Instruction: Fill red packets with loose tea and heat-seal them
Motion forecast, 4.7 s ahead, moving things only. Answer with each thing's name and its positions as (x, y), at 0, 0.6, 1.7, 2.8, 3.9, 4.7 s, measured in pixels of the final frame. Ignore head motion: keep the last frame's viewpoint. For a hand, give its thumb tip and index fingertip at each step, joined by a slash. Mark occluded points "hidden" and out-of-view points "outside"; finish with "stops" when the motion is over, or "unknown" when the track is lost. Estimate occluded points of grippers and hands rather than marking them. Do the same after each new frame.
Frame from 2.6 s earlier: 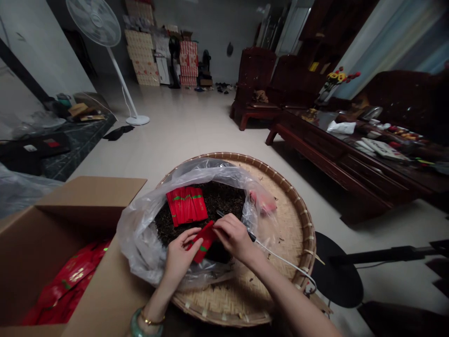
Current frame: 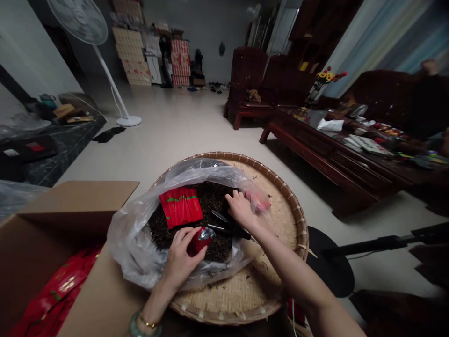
handful of loose dark tea: hidden (231, 199) (232, 211) (217, 229) hidden hidden
right hand: (233, 209)/(227, 201) (228, 203)/(228, 194) (236, 200)/(232, 200) (222, 220)/(213, 216) (214, 234)/(205, 214) (207, 248)/(204, 217)

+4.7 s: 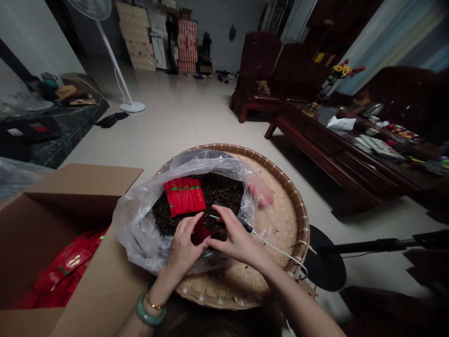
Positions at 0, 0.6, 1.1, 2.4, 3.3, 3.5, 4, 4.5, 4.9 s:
red tea packet with green stripe: (200, 232) (201, 234) (199, 234) (202, 235) (203, 237) (203, 239) (204, 238) (211, 235) (211, 238)
left hand: (205, 234)/(203, 214) (205, 234)/(201, 211) (201, 235)/(198, 210) (206, 236)/(204, 213) (214, 241)/(210, 236) (213, 242)/(211, 235) (213, 241)/(204, 243) (212, 251)/(212, 240) (212, 250)/(213, 243)
right hand: (211, 237)/(209, 207) (212, 235)/(203, 213) (207, 241)/(197, 224) (210, 236)/(205, 224) (213, 239)/(212, 237) (215, 240)/(213, 232) (212, 240)/(208, 236) (223, 222)/(219, 226) (210, 236)/(216, 240)

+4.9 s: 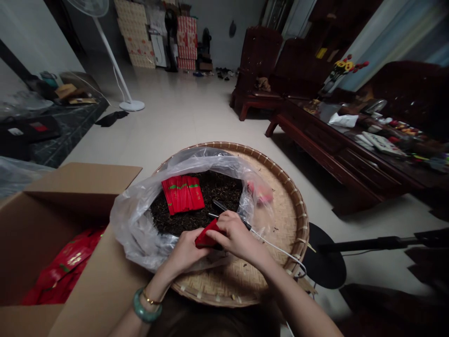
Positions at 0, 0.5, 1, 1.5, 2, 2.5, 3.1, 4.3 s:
left hand: (209, 248)/(211, 241) (213, 252)/(208, 244) (213, 259)/(211, 247) (215, 243)/(211, 240) (217, 250)/(215, 243) (220, 244)/(216, 240) (213, 230)/(209, 226) (218, 239)/(213, 232)
right hand: (206, 234)/(213, 239) (216, 222)/(214, 213) (208, 222)/(216, 231) (206, 219)/(211, 217) (204, 222)/(212, 224) (205, 217)/(213, 225) (229, 220)/(225, 203) (224, 221)/(218, 216)

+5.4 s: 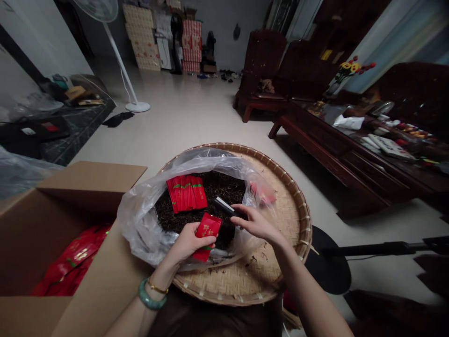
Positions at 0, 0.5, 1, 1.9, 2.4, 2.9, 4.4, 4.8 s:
red tea packet with green stripe: (206, 236) (210, 248) (191, 241) hidden hidden hidden hidden hidden
red tea packet with green stripe: hidden hidden hidden (197, 191) (195, 193) (186, 202) (209, 234) (209, 233)
black handheld heat sealer: (231, 211) (245, 228) stops
left hand: (219, 238)/(213, 233) (219, 252)/(214, 247) (195, 246)/(191, 236) (193, 210)/(187, 201) (192, 212)/(187, 203) (170, 206)/(182, 203) (214, 231)/(209, 219) (212, 230)/(209, 220)
right hand: (230, 220)/(226, 211) (209, 224)/(213, 227) (234, 215)/(224, 221) (197, 204)/(199, 201) (193, 204)/(197, 203) (200, 210)/(196, 210) (221, 221)/(216, 210) (223, 221)/(217, 215)

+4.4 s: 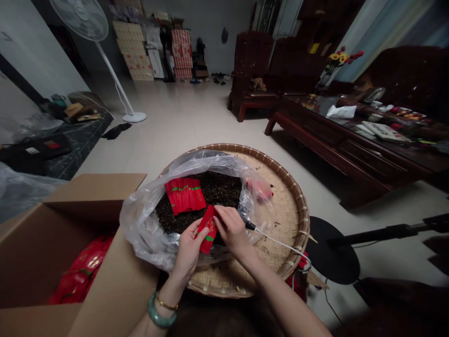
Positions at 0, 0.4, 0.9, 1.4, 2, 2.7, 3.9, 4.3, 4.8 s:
red tea packet with green stripe: (206, 230) (207, 230) (209, 230) (208, 229) (210, 232) (210, 226) (208, 226) (204, 227) (198, 223)
left hand: (211, 227)/(207, 217) (210, 227)/(207, 218) (209, 230)/(210, 224) (209, 227)/(206, 221) (211, 231)/(210, 223) (206, 227)/(206, 218) (205, 228)/(200, 210) (205, 232)/(205, 216) (205, 230)/(196, 214)
right hand: (217, 218)/(212, 207) (219, 218)/(213, 211) (219, 217)/(220, 221) (219, 221)/(215, 207) (219, 218)/(219, 220) (221, 222)/(225, 227) (219, 216)/(208, 223) (226, 209)/(214, 217) (219, 234)/(206, 228)

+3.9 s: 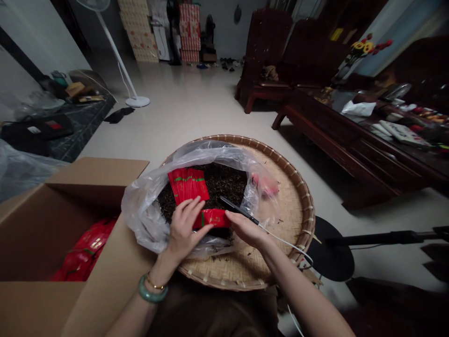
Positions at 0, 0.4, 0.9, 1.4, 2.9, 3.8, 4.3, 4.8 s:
red tea packet with green stripe: (212, 219) (207, 219) (201, 215) (198, 214) (205, 213) (207, 216) (206, 219) (205, 220)
handful of loose dark tea: hidden hidden hidden hidden (229, 203) (213, 211) hidden hidden
right hand: (224, 210)/(212, 216) (233, 203)/(219, 211) (222, 227)/(209, 220) (223, 227)/(214, 224) (222, 214)/(221, 197) (224, 213)/(208, 205) (214, 224)/(207, 216) (212, 220)/(207, 219)

